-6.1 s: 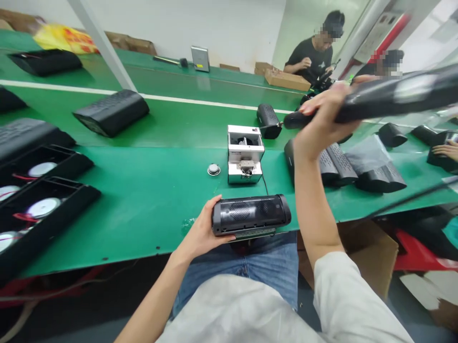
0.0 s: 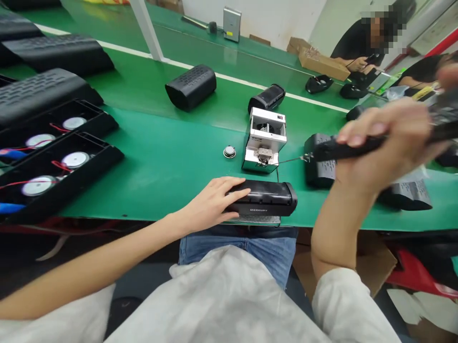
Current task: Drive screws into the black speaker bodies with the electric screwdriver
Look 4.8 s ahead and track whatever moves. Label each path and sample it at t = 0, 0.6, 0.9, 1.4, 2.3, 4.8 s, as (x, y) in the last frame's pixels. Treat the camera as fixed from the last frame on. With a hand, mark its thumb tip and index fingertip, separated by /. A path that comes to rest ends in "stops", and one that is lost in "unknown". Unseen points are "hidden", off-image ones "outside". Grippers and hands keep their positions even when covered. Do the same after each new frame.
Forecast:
black electric screwdriver: (408, 131) (337, 59) (325, 67) (260, 100) hidden (271, 128)
black speaker body with glossy grille: (259, 198) (256, 205) (256, 204) (256, 205) (256, 208) (253, 203)
left hand: (235, 213)/(248, 189) (236, 224)/(230, 180) (237, 226)/(230, 179) (238, 229)/(232, 181) (242, 238)/(239, 188) (238, 227)/(233, 184)
right hand: (384, 102)/(425, 69) (290, 70)/(309, 75) (287, 83)/(304, 79) (239, 81)/(243, 65) unknown

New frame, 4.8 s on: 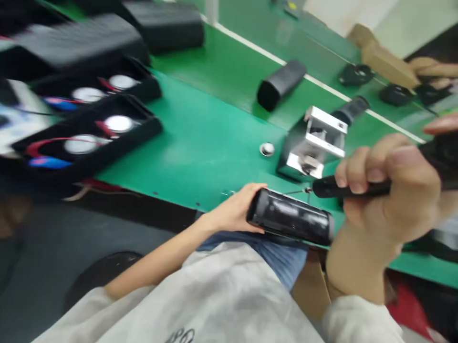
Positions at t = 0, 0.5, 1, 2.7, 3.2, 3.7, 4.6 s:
black electric screwdriver: (422, 168) hidden hidden hidden hidden outside outside
black speaker body with glossy grille: (291, 217) (291, 220) (290, 219) (269, 206) (268, 205) (292, 218) (292, 218)

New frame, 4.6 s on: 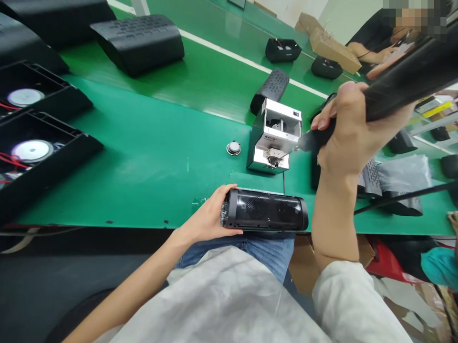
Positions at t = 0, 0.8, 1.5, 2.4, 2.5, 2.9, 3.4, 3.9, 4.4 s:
black electric screwdriver: (390, 90) (409, 159) (371, 182) (439, 70) (415, 70) (418, 75) (414, 79) (428, 94) (387, 78)
right hand: (350, 74)/(376, 80) (399, 133)/(432, 113) (332, 175)/(361, 167) (357, 87)/(392, 77) (345, 84)/(374, 79) (353, 82)/(393, 68) (364, 70)/(381, 72) (372, 90)/(395, 87) (344, 83)/(371, 72)

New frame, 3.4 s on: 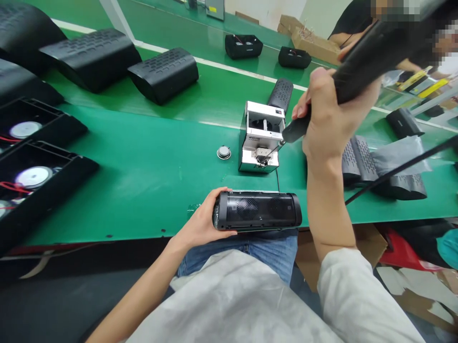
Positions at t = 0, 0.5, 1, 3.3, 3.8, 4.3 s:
black electric screwdriver: (365, 65) (379, 77) (341, 67) (368, 147) (376, 128) (391, 93)
right hand: (317, 64)/(336, 63) (328, 80)/(351, 75) (303, 77)/(326, 64) (337, 149)/(354, 141) unknown

